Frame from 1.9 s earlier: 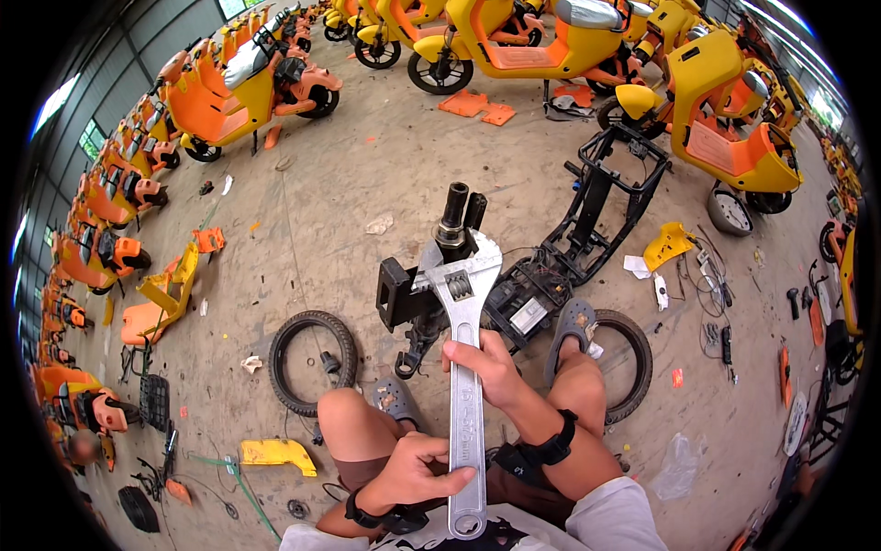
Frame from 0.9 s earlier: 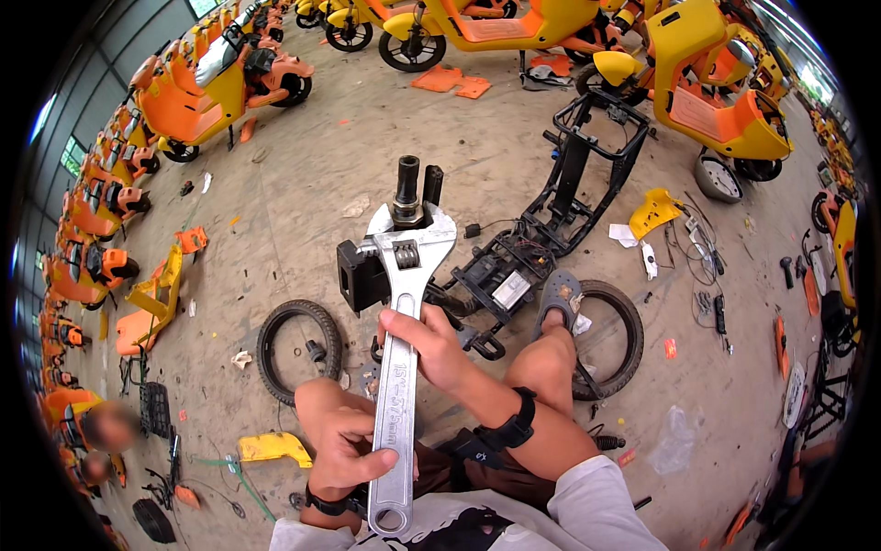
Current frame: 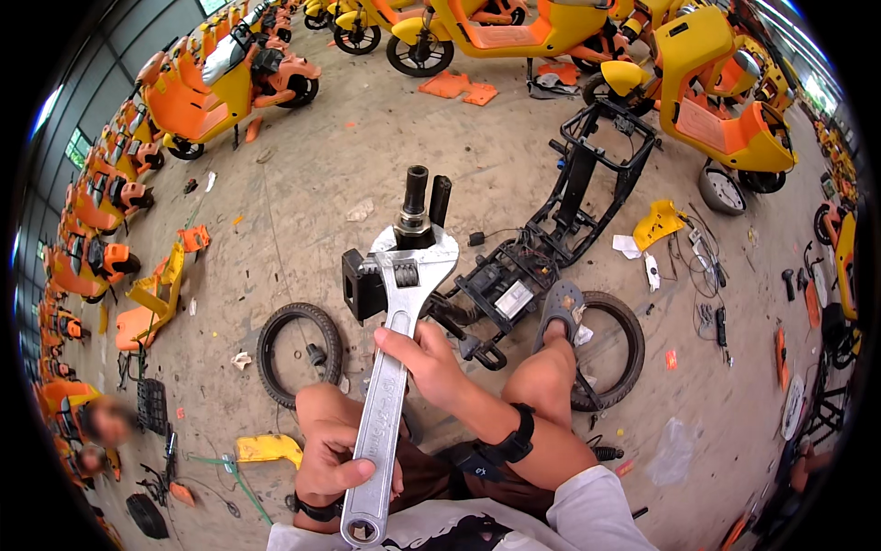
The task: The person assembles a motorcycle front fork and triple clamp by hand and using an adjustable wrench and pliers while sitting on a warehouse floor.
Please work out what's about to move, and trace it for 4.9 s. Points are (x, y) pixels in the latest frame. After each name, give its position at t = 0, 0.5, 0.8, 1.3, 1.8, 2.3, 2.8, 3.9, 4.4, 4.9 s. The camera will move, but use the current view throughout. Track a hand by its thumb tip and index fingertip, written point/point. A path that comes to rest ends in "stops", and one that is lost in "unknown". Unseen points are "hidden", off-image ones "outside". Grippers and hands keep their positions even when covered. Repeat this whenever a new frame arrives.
large silver adjustable wrench: (390, 376) (385, 366) (387, 365) (326, 341) (378, 381) (517, 349) (553, 270) (503, 310) (491, 321) (459, 348)
silver steering stem nut: (412, 226) (412, 226) (412, 224) (411, 227) (410, 225) (410, 225) (410, 225) (413, 227) (406, 230) (391, 231)
left hand: (368, 462)/(387, 470) (360, 461)/(388, 448) (360, 456)/(393, 435) (254, 401)/(280, 425) (336, 463)/(339, 454) (381, 291)/(355, 261) stops
right hand: (381, 327)/(381, 352) (377, 326)/(378, 349) (378, 318)/(383, 346) (333, 327)/(333, 344) (380, 371)/(356, 350) (497, 352)/(496, 319) (532, 293)/(544, 254) (467, 309)/(501, 304) (457, 311)/(476, 306) (423, 288)/(428, 298)

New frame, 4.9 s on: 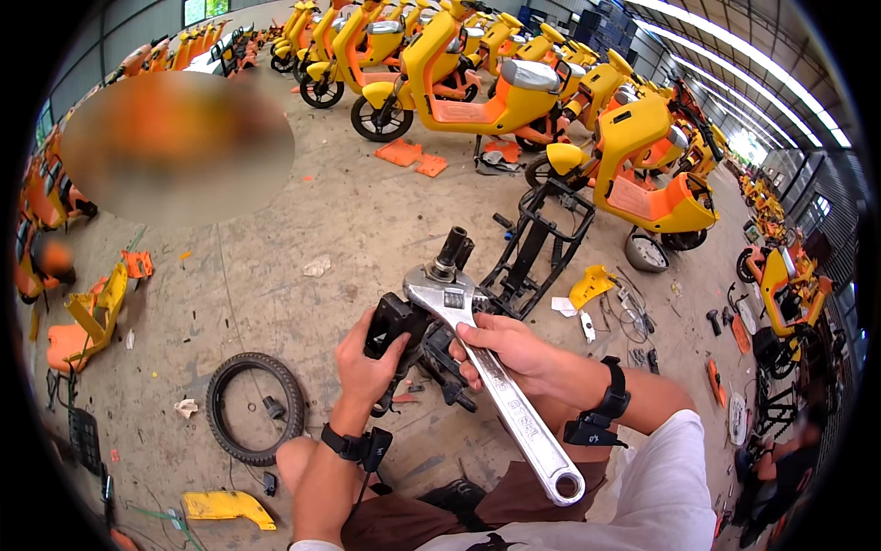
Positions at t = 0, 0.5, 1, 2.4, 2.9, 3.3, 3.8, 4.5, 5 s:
large silver adjustable wrench: (491, 372) (382, 363) (438, 405) (505, 349) (444, 389) (429, 414) (510, 360) (496, 353) (452, 386)
right hand: (462, 324)/(458, 335) (399, 298)/(384, 306) (440, 343)/(418, 364) (485, 313)/(486, 344) (435, 307)/(421, 333) (420, 343)/(410, 370) (494, 322)/(493, 358) (479, 315)/(479, 348) (438, 312)/(426, 338)

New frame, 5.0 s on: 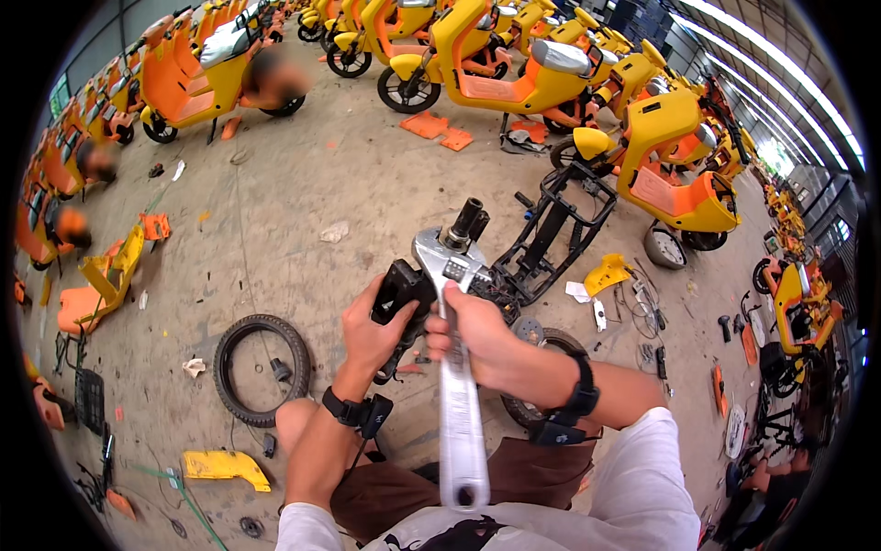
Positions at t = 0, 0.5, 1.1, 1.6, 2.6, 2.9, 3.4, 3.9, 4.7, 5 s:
large silver adjustable wrench: (456, 358) (336, 311) (511, 351) (514, 329) (414, 374) (518, 363) (513, 330) (363, 331) (513, 367) (514, 335)
left hand: (412, 305)/(386, 277) (387, 302)/(366, 275) (411, 303)/(385, 275) (409, 306)/(383, 276) (398, 303)/(383, 277) (414, 302)/(388, 275) (411, 305)/(384, 276) (399, 300)/(378, 278) (411, 304)/(385, 278) (410, 305)/(386, 276)
right hand: (449, 282)/(434, 307) (369, 268)/(356, 271) (496, 305)/(488, 336) (490, 291)/(489, 321) (416, 331)/(400, 332) (508, 318)/(494, 346) (492, 290)/(490, 318) (398, 271)/(380, 282) (498, 323)/(482, 352) (497, 299)/(490, 331)

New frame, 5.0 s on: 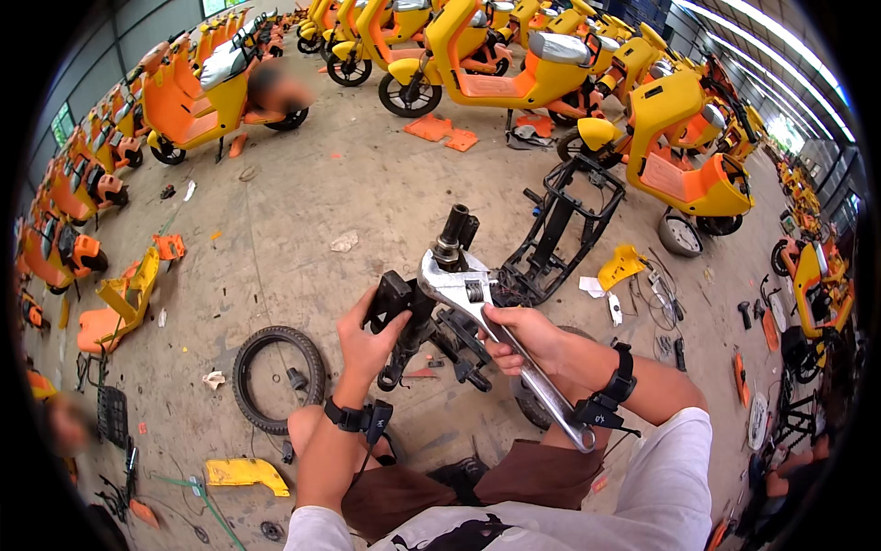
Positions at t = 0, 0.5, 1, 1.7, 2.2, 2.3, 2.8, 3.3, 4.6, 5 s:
large silver adjustable wrench: (509, 342) (454, 364) (321, 271) (486, 371) (454, 353) (448, 353) (452, 369) hidden (602, 465) (595, 456)
left hand: (406, 316)/(382, 288) (404, 319)/(379, 295) (394, 310)/(358, 280) (417, 310)/(387, 282) (415, 311)/(387, 285) (413, 310)/(385, 284) (417, 307)/(386, 283) (415, 311)/(387, 286) (358, 293)/(336, 279) (369, 293)/(337, 281)
right hand: (490, 306)/(485, 338) (442, 305)/(429, 328) (335, 256)/(330, 251) (531, 325)/(518, 342) (515, 339)/(506, 355) (509, 342)/(499, 357) (512, 342)/(498, 360) (510, 346)/(499, 361) (587, 461)/(590, 459) (583, 451)/(590, 447)

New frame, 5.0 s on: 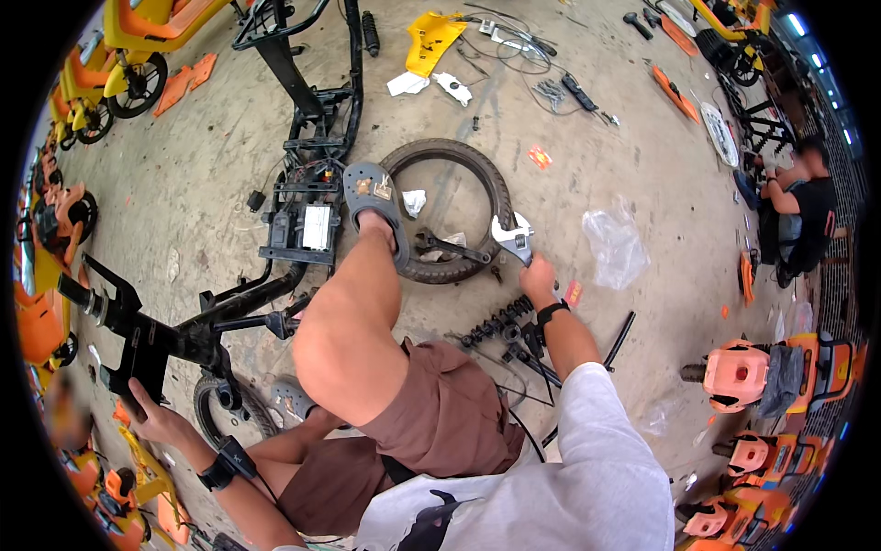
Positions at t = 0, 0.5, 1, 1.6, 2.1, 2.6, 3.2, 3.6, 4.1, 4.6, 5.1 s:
crumpled white tissue: (447, 245) (447, 245) (474, 230) (507, 212) (503, 215) (504, 210) (514, 187) (510, 216) (519, 206) (510, 211) (510, 218)
left hand: (130, 375)/(123, 377) (133, 381)/(124, 388) (130, 397)/(126, 398) (133, 400)/(126, 403) (130, 396)/(127, 398) (129, 395)/(127, 397) (132, 390)/(126, 393) (129, 396)/(125, 399) (137, 404)/(128, 410) (133, 402)/(129, 406) (136, 396)/(130, 393)
right hand: (527, 268)/(533, 258) (524, 262)/(533, 246) (463, 235)/(465, 236) (519, 232)/(522, 227) (511, 228)/(511, 226) (511, 225)/(510, 223) (536, 199)/(536, 195) (534, 230)/(525, 228) (541, 207)/(537, 207) (537, 230)/(526, 230) (534, 233)/(524, 231)

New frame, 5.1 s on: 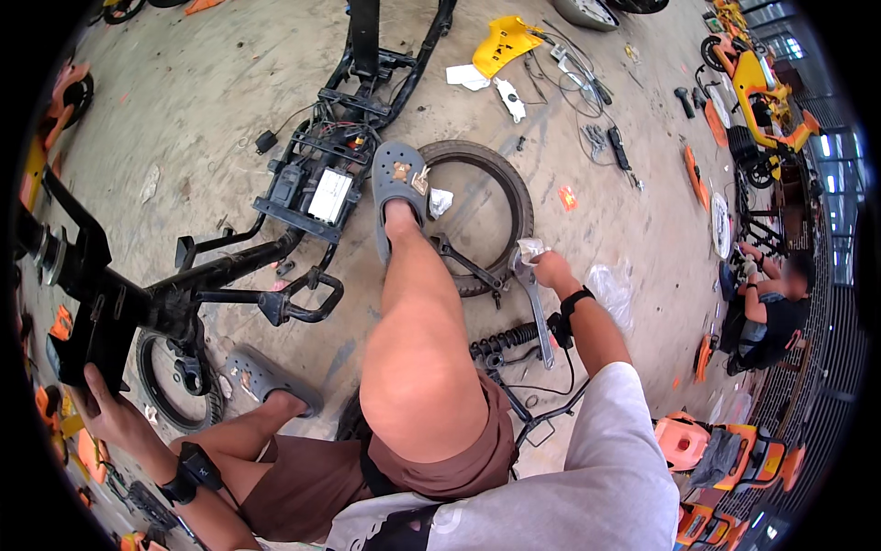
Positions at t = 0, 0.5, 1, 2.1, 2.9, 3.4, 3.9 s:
small black adjustable wrench: (467, 263) (467, 263) (467, 263) (480, 270) (519, 245) (174, 164) (126, 199)
crumpled white tissue: (530, 249) (530, 252) (534, 265) (659, 233) stops
left hand: (86, 367)/(77, 355) (86, 363)/(75, 354) (88, 361)/(75, 355) (109, 363)/(85, 338) (121, 349)/(93, 336) stops
right hand: (541, 268)/(531, 261) (529, 265)/(528, 264) (561, 266)/(554, 260) (501, 273)/(501, 259) (503, 249)/(508, 243) (143, 249)/(129, 167) (94, 294)/(105, 209)

